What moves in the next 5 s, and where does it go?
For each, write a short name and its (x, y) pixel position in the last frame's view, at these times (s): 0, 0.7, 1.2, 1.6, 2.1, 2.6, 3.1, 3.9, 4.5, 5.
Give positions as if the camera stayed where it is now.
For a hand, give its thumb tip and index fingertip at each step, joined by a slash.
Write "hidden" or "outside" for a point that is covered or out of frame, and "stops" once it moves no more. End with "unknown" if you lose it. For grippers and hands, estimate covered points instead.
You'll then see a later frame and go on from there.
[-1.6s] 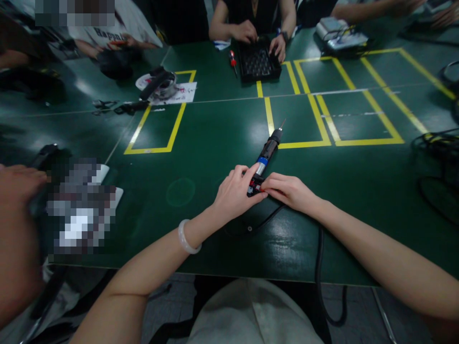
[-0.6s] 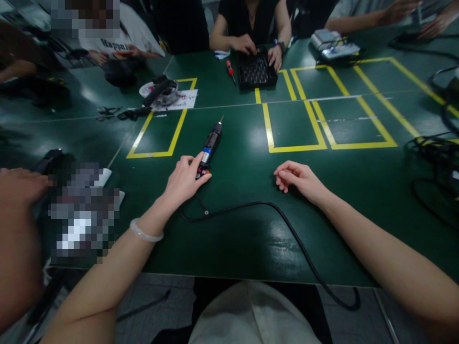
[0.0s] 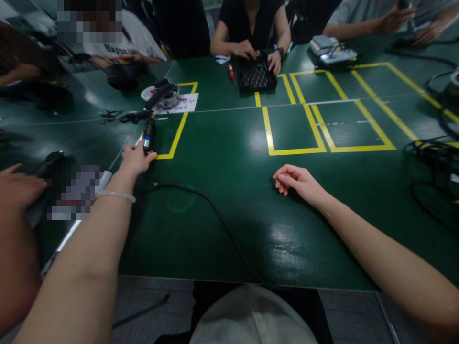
black and blue corded electric screwdriver: (148, 137) (146, 138) (181, 149) (221, 157) (247, 163) (247, 162) (248, 162) (248, 163) (248, 163) (232, 161)
left hand: (156, 154)/(143, 145) (151, 146)/(141, 150) (187, 162)/(179, 160) (226, 178)/(218, 168) (248, 188)/(243, 171) (249, 193)/(243, 170) (250, 194)/(243, 170) (251, 194)/(243, 170) (254, 191)/(245, 167) (233, 187)/(227, 164)
right hand: (276, 175)/(275, 179) (274, 176)/(273, 180) (273, 176)/(273, 180) (259, 184)/(259, 186) (247, 187)/(246, 185) (252, 182)/(253, 179) (250, 191)/(251, 184) (251, 193)/(254, 188) (259, 193)/(253, 185) (263, 174)/(263, 174)

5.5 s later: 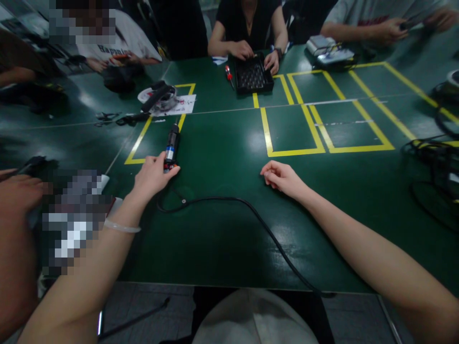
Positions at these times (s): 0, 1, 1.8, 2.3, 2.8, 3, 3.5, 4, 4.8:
black and blue corded electric screwdriver: (170, 149) (134, 142) (201, 157) (243, 165) (246, 166) (246, 165) (246, 166) (247, 166) (240, 166)
left hand: (180, 166)/(167, 155) (145, 150)/(132, 152) (203, 176)/(196, 164) (241, 190)/(239, 170) (247, 197)/(243, 172) (246, 197)/(243, 172) (246, 197)/(242, 172) (250, 199)/(243, 172) (237, 195)/(235, 171)
right hand: (264, 175)/(263, 175) (263, 176)/(261, 176) (263, 176)/(260, 177) (248, 192)/(240, 184) (247, 184)/(252, 188) (247, 188)/(249, 186) (247, 196)/(250, 189) (247, 195)/(251, 192) (263, 172)/(262, 174)

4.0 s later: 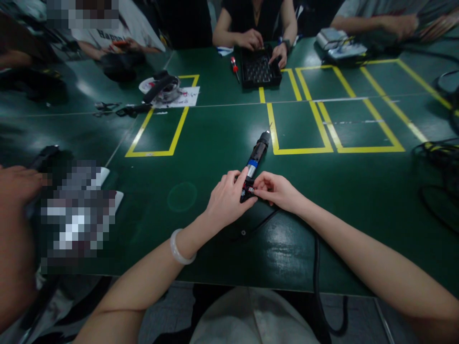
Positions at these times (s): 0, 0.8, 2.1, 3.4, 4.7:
black and blue corded electric screwdriver: (252, 163) (245, 163) (141, 134) (234, 159) (250, 164)
left hand: (254, 197)/(248, 169) (241, 192)/(239, 168) (149, 151)/(132, 141) (236, 179)/(230, 163) (252, 190)/(247, 169)
right hand: (252, 193)/(256, 190) (269, 170)/(268, 172) (266, 172)/(265, 174) (257, 186)/(253, 181) (256, 183)/(255, 181)

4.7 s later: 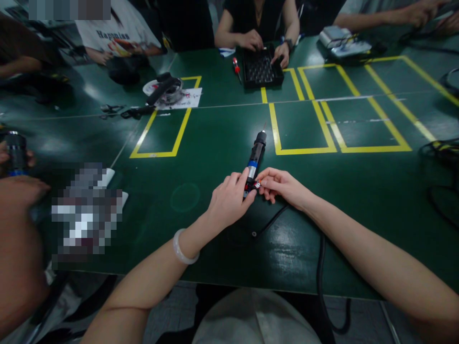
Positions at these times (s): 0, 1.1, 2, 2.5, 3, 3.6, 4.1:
black and blue corded electric screwdriver: (252, 164) (254, 165) (254, 164) (252, 164) (214, 154) (147, 136) (142, 133)
left hand: (255, 191)/(249, 170) (256, 196)/(248, 170) (261, 196)/(252, 169) (254, 193)/(249, 169) (216, 177)/(210, 158) (159, 147)/(145, 142) (155, 144)/(137, 140)
right hand: (258, 183)/(257, 181) (257, 194)/(260, 188) (260, 192)/(260, 189) (269, 175)/(268, 175) stops

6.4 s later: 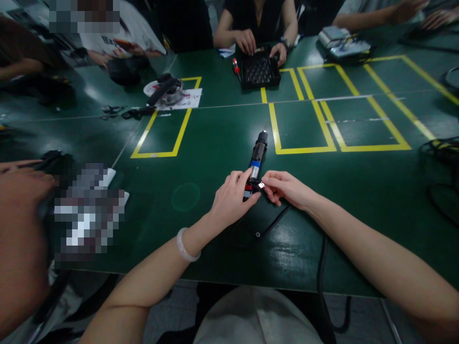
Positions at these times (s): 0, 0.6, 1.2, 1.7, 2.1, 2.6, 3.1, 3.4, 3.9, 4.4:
black and blue corded electric screwdriver: (256, 164) (254, 164) (254, 164) (255, 164) (255, 165) (254, 164) (253, 165) (237, 161) (167, 144) (143, 137)
left hand: (258, 193)/(253, 170) (257, 190)/(257, 187) (259, 193)/(256, 172) (259, 195)/(254, 170) (261, 197)/(254, 170) (262, 196)/(254, 170) (257, 194)/(255, 170) (239, 189)/(238, 167) (177, 162)/(171, 148) (155, 151)/(142, 141)
right hand: (259, 179)/(268, 186) (259, 178)/(265, 185) (261, 191)/(261, 187) (263, 195)/(260, 188) (262, 195)/(261, 191) (265, 194)/(261, 189) (271, 179)/(268, 174) (272, 174)/(270, 172) (270, 176)/(269, 173) (269, 176)/(268, 175)

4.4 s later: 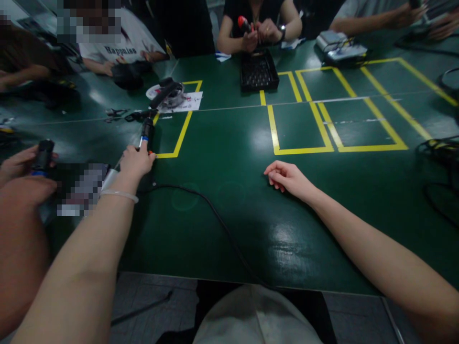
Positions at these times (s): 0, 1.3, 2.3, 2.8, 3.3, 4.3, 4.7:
black and blue corded electric screwdriver: (145, 139) (222, 157) (260, 165) stops
left hand: (156, 152)/(144, 143) (223, 177)/(216, 163) (256, 196)/(254, 171) (257, 197)/(253, 172) (256, 197)/(254, 171) (264, 196)/(256, 172) (264, 194)/(256, 172)
right hand: (267, 176)/(266, 175) (265, 178)/(261, 177) (259, 182)/(265, 182) (261, 194)/(259, 187) (260, 195)/(261, 194) (259, 195)/(252, 181) (260, 192)/(251, 180)

